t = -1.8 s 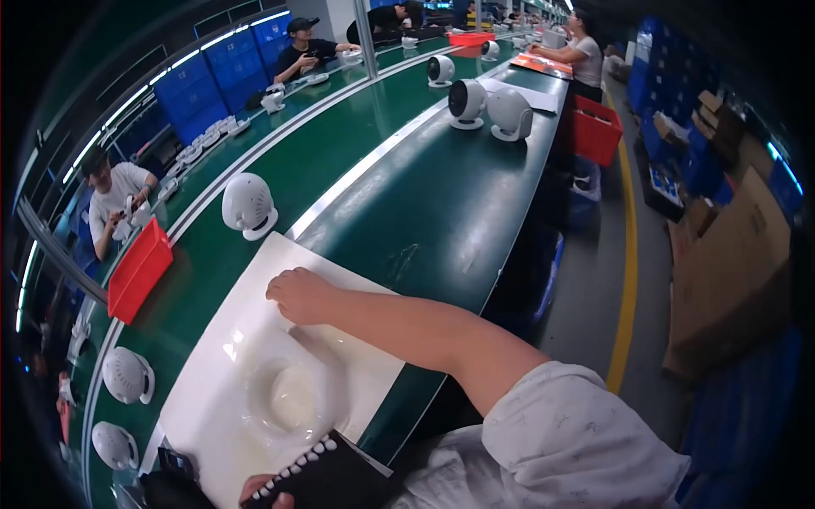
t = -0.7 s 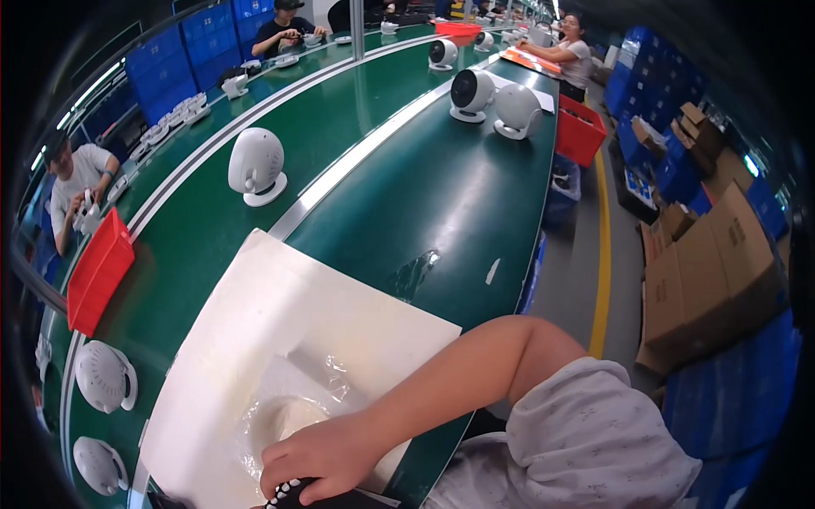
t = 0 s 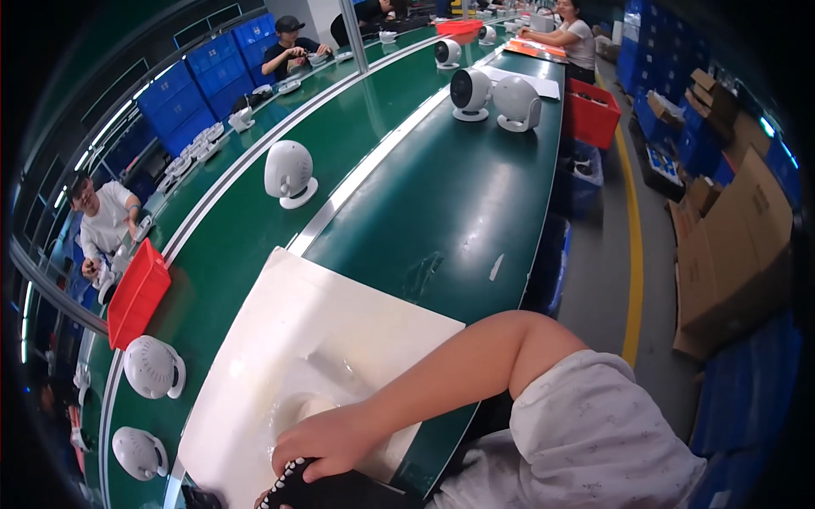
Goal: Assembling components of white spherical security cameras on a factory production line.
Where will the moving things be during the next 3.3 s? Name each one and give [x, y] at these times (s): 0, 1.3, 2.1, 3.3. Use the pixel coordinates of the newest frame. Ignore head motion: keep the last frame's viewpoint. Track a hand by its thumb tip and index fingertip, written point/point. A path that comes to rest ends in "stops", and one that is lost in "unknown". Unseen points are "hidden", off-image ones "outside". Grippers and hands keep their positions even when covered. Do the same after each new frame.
black sheet of adhesive pads: [334, 491] [336, 506] outside outside
white spherical camera: [153, 366] [153, 366] [180, 306] [276, 479]
left hand: [284, 505]/[278, 487] [294, 496]/[287, 485] [326, 508]/[312, 497] outside
right hand: [314, 480]/[286, 473] [319, 462]/[293, 448] [213, 344]/[198, 326] outside

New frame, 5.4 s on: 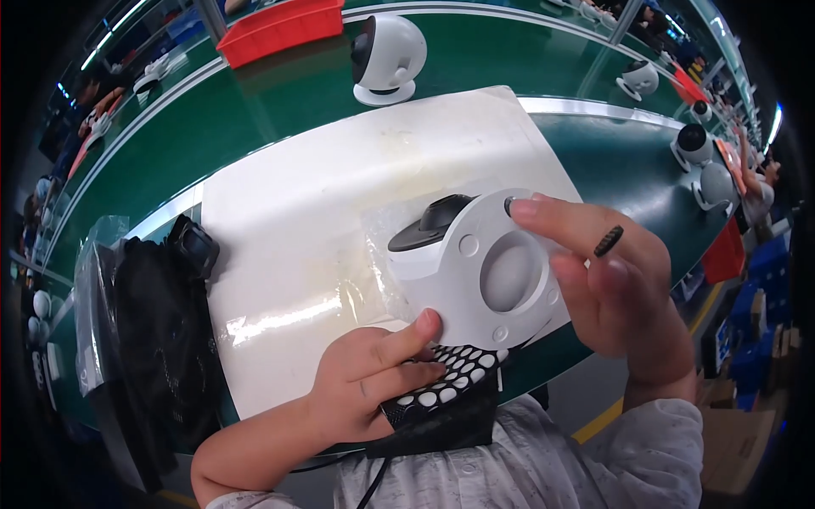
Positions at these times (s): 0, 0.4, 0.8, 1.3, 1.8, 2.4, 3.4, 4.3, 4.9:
black sheet of adhesive pads: [446, 397] [437, 400] [435, 399] [434, 402] [447, 400] [432, 413] [438, 406] [416, 379] [416, 342]
white spherical camera: [478, 265] [458, 271] [449, 277] [455, 277] [484, 272] [478, 269] [475, 278] [462, 141] [463, 49]
small black round pad: [509, 205] [521, 196] [521, 196] [521, 196] [521, 196] [521, 196] [521, 196] [497, 87] hidden
small black round pad: hidden [463, 251] [472, 250] [463, 242] [463, 242] [463, 242] [463, 242] [444, 136] hidden
small black round pad: [609, 241] [478, 122] [530, 141] [545, 235] [548, 296] hidden [547, 299] hidden hidden
small black round pad: hidden hidden hidden hidden hidden hidden [496, 329] [498, 195] hidden
left hand: [429, 387]/[435, 369] [421, 389]/[434, 367] [417, 389]/[436, 364] [409, 388]/[430, 366] [433, 386]/[433, 366] [420, 378]/[439, 363] [419, 377]/[434, 362] [396, 359]/[399, 337] [371, 319]/[369, 303]
right hand: [551, 257]/[575, 224] [495, 257]/[496, 121] [496, 244]/[519, 151] [505, 290]/[498, 243] [554, 298]/[556, 291] [467, 410]/[471, 401] [524, 325]/[564, 260] [512, 121]/[505, 92] [510, 90]/[520, 79]

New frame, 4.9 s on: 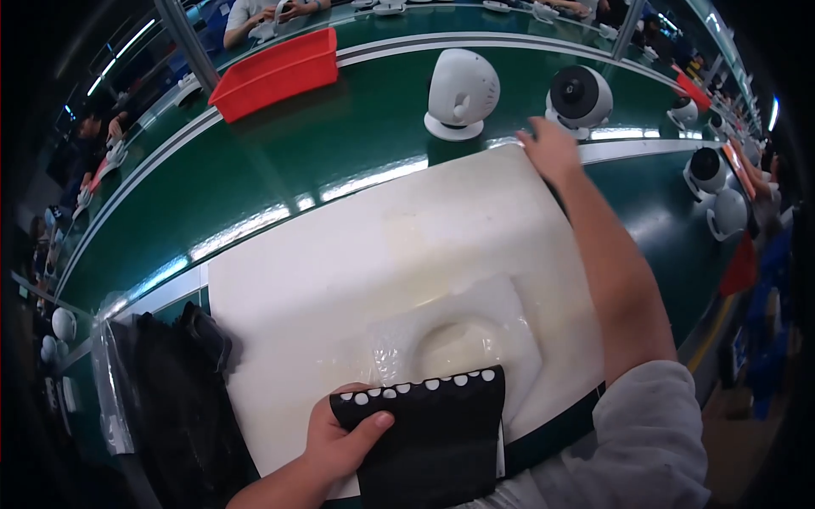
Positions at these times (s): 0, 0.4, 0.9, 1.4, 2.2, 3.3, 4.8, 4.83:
black sheet of adhesive pads: [430, 433] [423, 433] [421, 435] [431, 482] outside outside [448, 477] [448, 477]
white spherical camera: [579, 98] [583, 100] [580, 98] [478, 382] [465, 432] [465, 432] [471, 410] [471, 411]
small black round pad: hidden hidden hidden hidden hidden [458, 494] [552, 320] [552, 320]
left hand: [388, 415]/[385, 398] [383, 412]/[380, 394] [385, 409]/[383, 398] [410, 464]/[408, 449] [422, 499]/[412, 495] [424, 494]/[417, 491] [422, 469]/[417, 459] [422, 469]/[418, 460]
right hand: [519, 134]/[529, 118] [545, 129]/[567, 118] [590, 91]/[606, 88] [499, 335]/[478, 277] outside/[481, 502] outside [501, 380]/[469, 250] [503, 380]/[470, 252]

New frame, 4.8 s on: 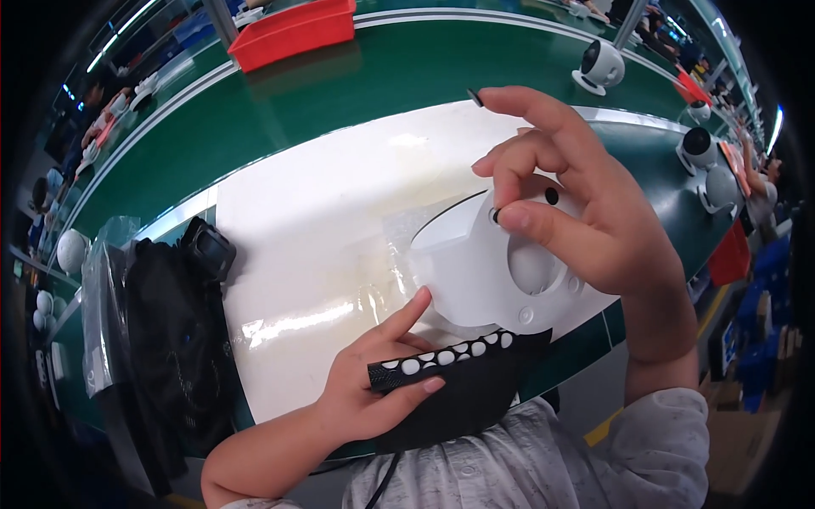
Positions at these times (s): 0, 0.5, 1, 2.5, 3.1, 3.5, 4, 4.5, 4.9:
black sheet of adhesive pads: [458, 388] [460, 389] [459, 388] [483, 396] [463, 395] [472, 391] [468, 390] [458, 383] [463, 391]
white spherical camera: [493, 261] [489, 269] [478, 269] [531, 261] [503, 289] [539, 277] [546, 276] [520, 153] [454, 47]
small black round pad: [551, 196] [551, 196] [551, 196] [551, 196] [551, 196] [551, 196] [551, 196] [499, 120] hidden
small black round pad: [497, 216] [500, 226] [488, 208] [488, 208] [488, 208] [488, 208] [488, 208] [476, 179] hidden
small black round pad: [475, 97] [490, 117] [486, 177] [537, 297] [515, 308] [515, 308] [515, 308] [550, 205] hidden
left hand: [431, 380]/[426, 366] [433, 383]/[429, 366] [432, 380]/[428, 363] [458, 378]/[456, 365] [445, 379]/[434, 370] [447, 378]/[434, 369] [440, 381]/[424, 369] [434, 379]/[429, 356] [435, 381]/[432, 362]
right hand: [522, 222]/[488, 102] [527, 228]/[502, 116] [535, 258]/[498, 195] [544, 379]/[554, 313] [546, 331]/[558, 322] [576, 286]/[578, 279] [562, 324]/[572, 287] [565, 143]/[550, 125] [451, 91]/[454, 92]

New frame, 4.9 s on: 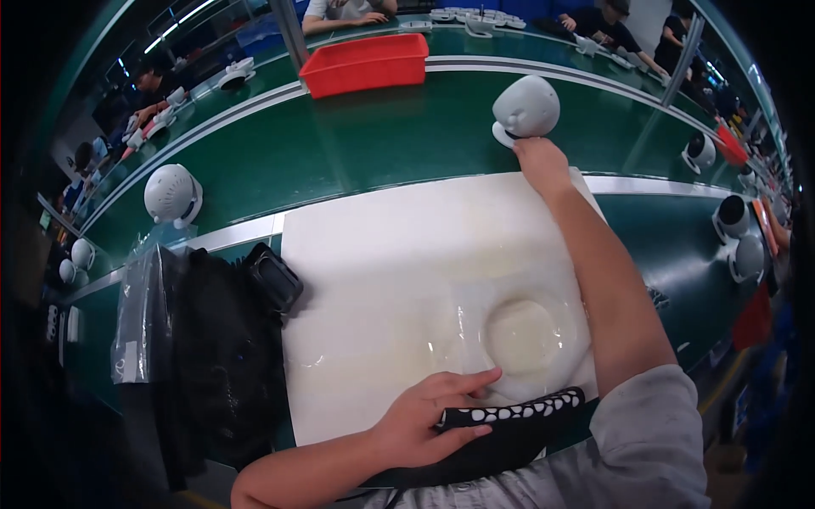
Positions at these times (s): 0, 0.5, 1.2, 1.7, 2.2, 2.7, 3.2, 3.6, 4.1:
black sheet of adhesive pads: [503, 439] [470, 419] [472, 402] [470, 403] [471, 401] [471, 404] [474, 404] [461, 402] [388, 421]
white spherical camera: [526, 109] [615, 136] stops
left hand: [479, 428]/[480, 411] [455, 393]/[462, 358] [439, 367]/[428, 333] [434, 364]/[423, 339] [435, 367]/[424, 349] [435, 368]/[426, 359] [436, 367]/[427, 362] [439, 364]/[427, 366] [346, 403]/[333, 378]
right hand: [516, 150]/[518, 151] [550, 252]/[541, 226] [517, 348]/[514, 314] [517, 352]/[507, 312] [521, 342]/[511, 313] [516, 339]/[512, 323] [520, 343]/[521, 330] [534, 369]/[527, 317] [298, 207]/[300, 192]

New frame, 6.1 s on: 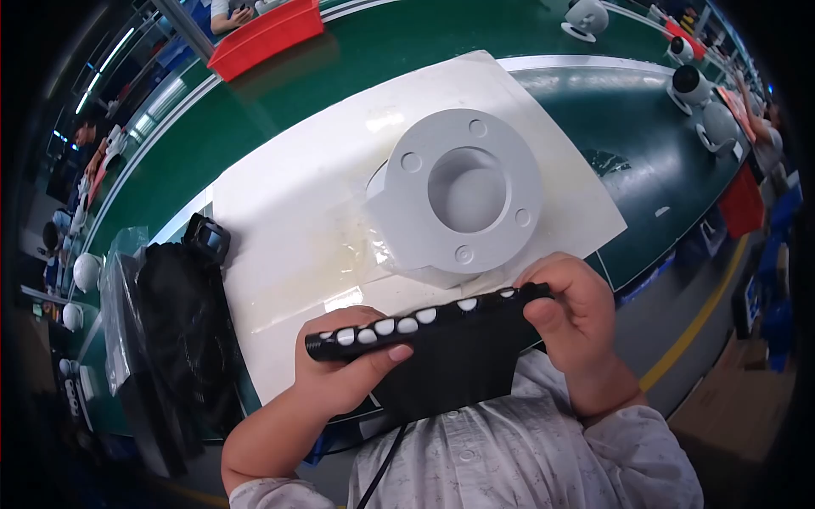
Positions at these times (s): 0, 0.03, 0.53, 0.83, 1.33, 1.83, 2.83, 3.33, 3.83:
small black round pad: hidden hidden hidden hidden [531, 291] [483, 62] [444, 171] [441, 165] [441, 165]
small black round pad: hidden hidden hidden [548, 284] [625, 318] outside [417, 87] [535, 207] [538, 224]
left hand: [403, 349]/[391, 332] [404, 349]/[392, 334] [402, 356]/[403, 343] [403, 368]/[416, 346] [413, 356]/[406, 343] [409, 344]/[402, 327] [410, 338]/[408, 311] [412, 340]/[411, 316] [409, 340]/[402, 312]
right hand: [511, 321]/[525, 288] [512, 321]/[525, 289] [530, 320]/[556, 296] [529, 320]/[554, 277] [502, 347]/[533, 301] [509, 121]/outside [460, 170]/[428, 91] [541, 213]/[546, 203] [547, 232]/[545, 222]

